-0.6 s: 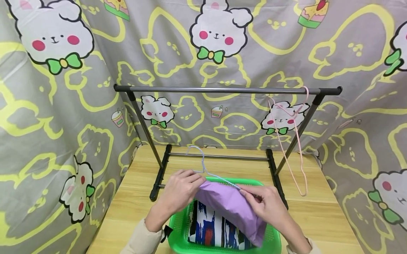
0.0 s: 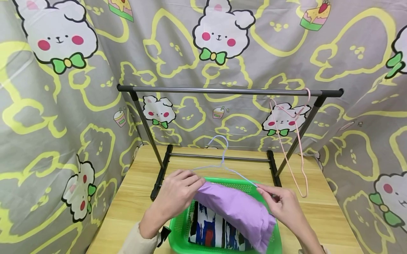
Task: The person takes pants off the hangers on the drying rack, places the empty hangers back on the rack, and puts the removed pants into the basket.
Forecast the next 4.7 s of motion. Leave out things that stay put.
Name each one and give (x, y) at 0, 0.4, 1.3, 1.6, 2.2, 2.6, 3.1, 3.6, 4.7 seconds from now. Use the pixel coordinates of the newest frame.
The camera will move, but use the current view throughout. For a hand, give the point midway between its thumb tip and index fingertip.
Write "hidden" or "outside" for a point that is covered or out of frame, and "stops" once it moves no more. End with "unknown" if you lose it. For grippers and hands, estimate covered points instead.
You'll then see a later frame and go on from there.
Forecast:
purple pants: (237, 207) (228, 200) (218, 199) (219, 199) (225, 200) (228, 201) (229, 201) (230, 207) (225, 191)
light blue hanger: (223, 171) (234, 171) (267, 130) (274, 130) (271, 132) (270, 135) stops
left hand: (202, 184) (191, 178) (184, 182) (186, 185) (192, 186) (193, 186) (199, 188) (206, 191) (211, 190)
right hand: (258, 192) (268, 190) (292, 160) (295, 155) (292, 158) (288, 165) (246, 187) (240, 203) (241, 195)

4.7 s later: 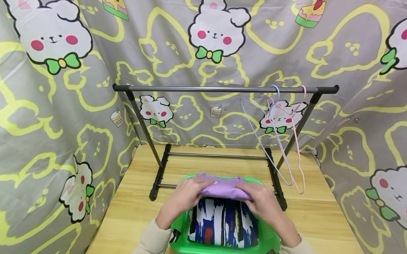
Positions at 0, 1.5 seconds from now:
purple pants: (223, 189) (221, 216)
left hand: (209, 188) (209, 216)
right hand: (239, 193) (233, 222)

